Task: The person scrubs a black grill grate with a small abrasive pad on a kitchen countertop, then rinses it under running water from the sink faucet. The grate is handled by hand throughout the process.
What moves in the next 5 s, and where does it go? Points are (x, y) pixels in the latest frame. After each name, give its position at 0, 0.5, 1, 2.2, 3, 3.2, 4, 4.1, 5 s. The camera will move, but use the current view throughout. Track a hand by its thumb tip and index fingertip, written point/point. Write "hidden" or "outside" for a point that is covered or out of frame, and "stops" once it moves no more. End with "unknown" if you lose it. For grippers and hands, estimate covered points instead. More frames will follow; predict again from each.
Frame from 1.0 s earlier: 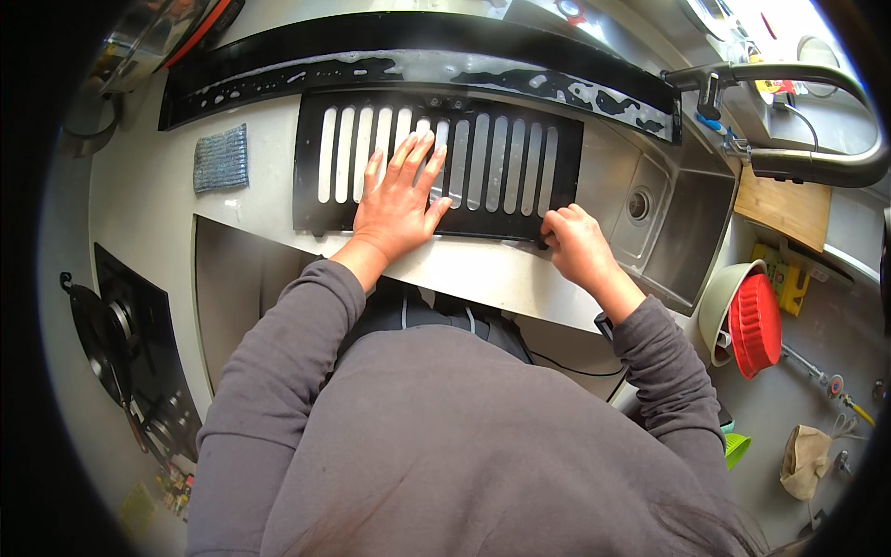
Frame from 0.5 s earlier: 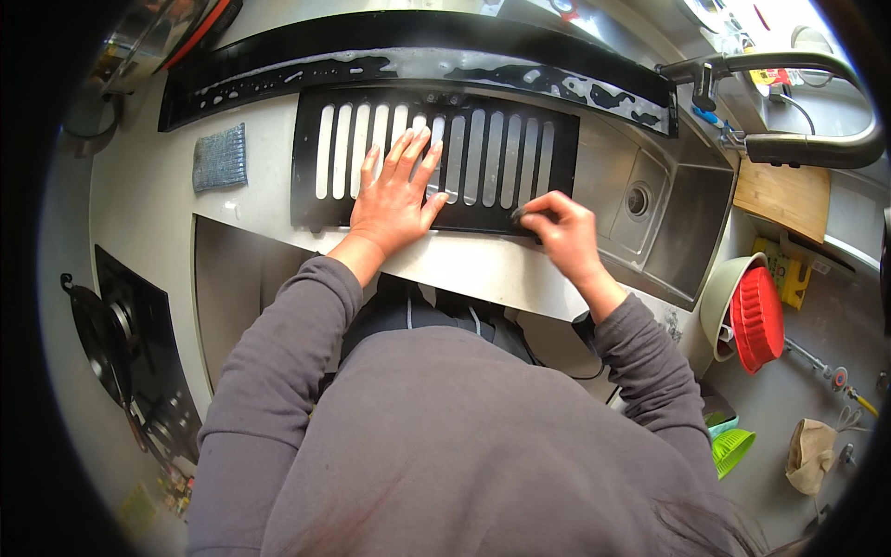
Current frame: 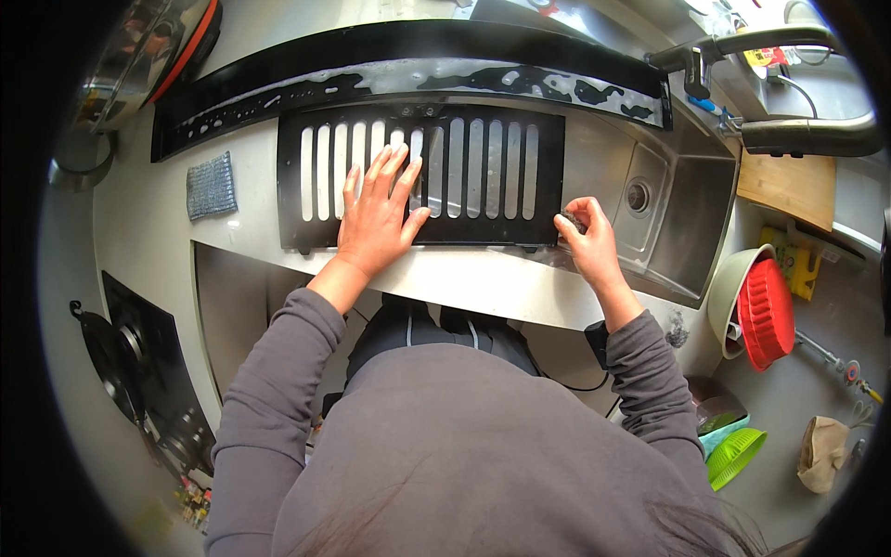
small steel wool scrubbing pad: (574, 223) (564, 223) (564, 220) (571, 219) (530, 218) (515, 218) (507, 212) (524, 204) (542, 125)
left hand: (422, 209)/(419, 161) (511, 241)/(544, 245) (507, 251)/(534, 250) (526, 231)/(540, 224) (490, 199)/(494, 202) (494, 204)/(498, 202) (482, 207)/(480, 216) (460, 198)/(459, 206) (349, 199)/(334, 152)
right hand: (558, 220)/(566, 213) (552, 221)/(549, 213) (548, 218)/(547, 212) (558, 213)/(559, 205) (523, 225)/(524, 205) (501, 214)/(500, 208) (514, 191)/(512, 194) (531, 186)/(530, 186) (540, 127)/(537, 126)

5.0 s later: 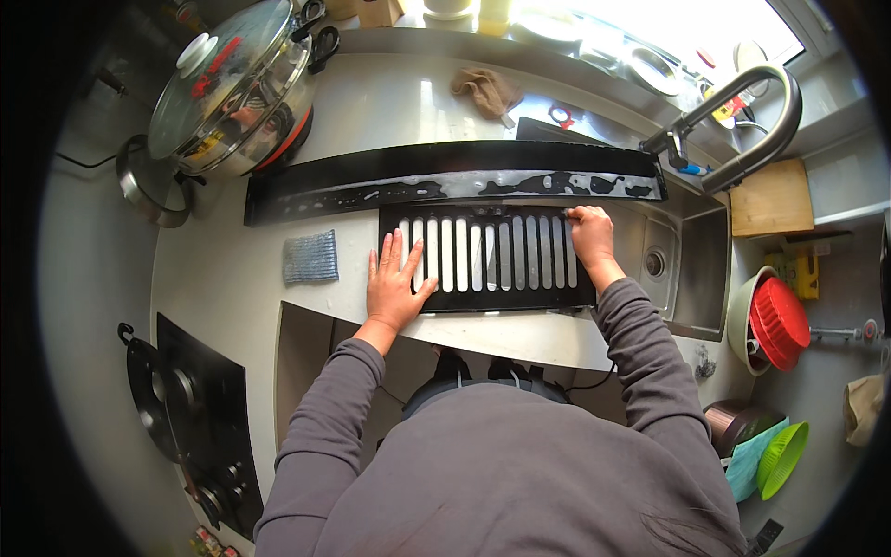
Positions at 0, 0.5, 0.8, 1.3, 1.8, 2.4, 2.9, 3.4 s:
black slotted grill grate: (487, 256) (487, 256) (487, 256) (487, 256) (487, 256) (492, 256) (533, 244) (579, 272)
small steel wool scrubbing pad: (572, 216) (524, 214) (531, 214) (511, 222) (589, 256) (579, 240) (629, 207) (671, 234)
left hand: (431, 281)/(419, 241) (432, 280)/(420, 241) (432, 279)/(421, 239) (435, 278)/(423, 240) (430, 275)/(421, 243) (419, 304)/(401, 277) (411, 379)/(386, 362) (388, 437)/(361, 426)
right hand: (571, 218)/(569, 217) (528, 222)/(519, 220) (533, 217)/(526, 214) (519, 224)/(516, 223) (590, 260)/(595, 248) (581, 244)/(576, 240) (628, 209)/(627, 209) (673, 228)/(679, 219)

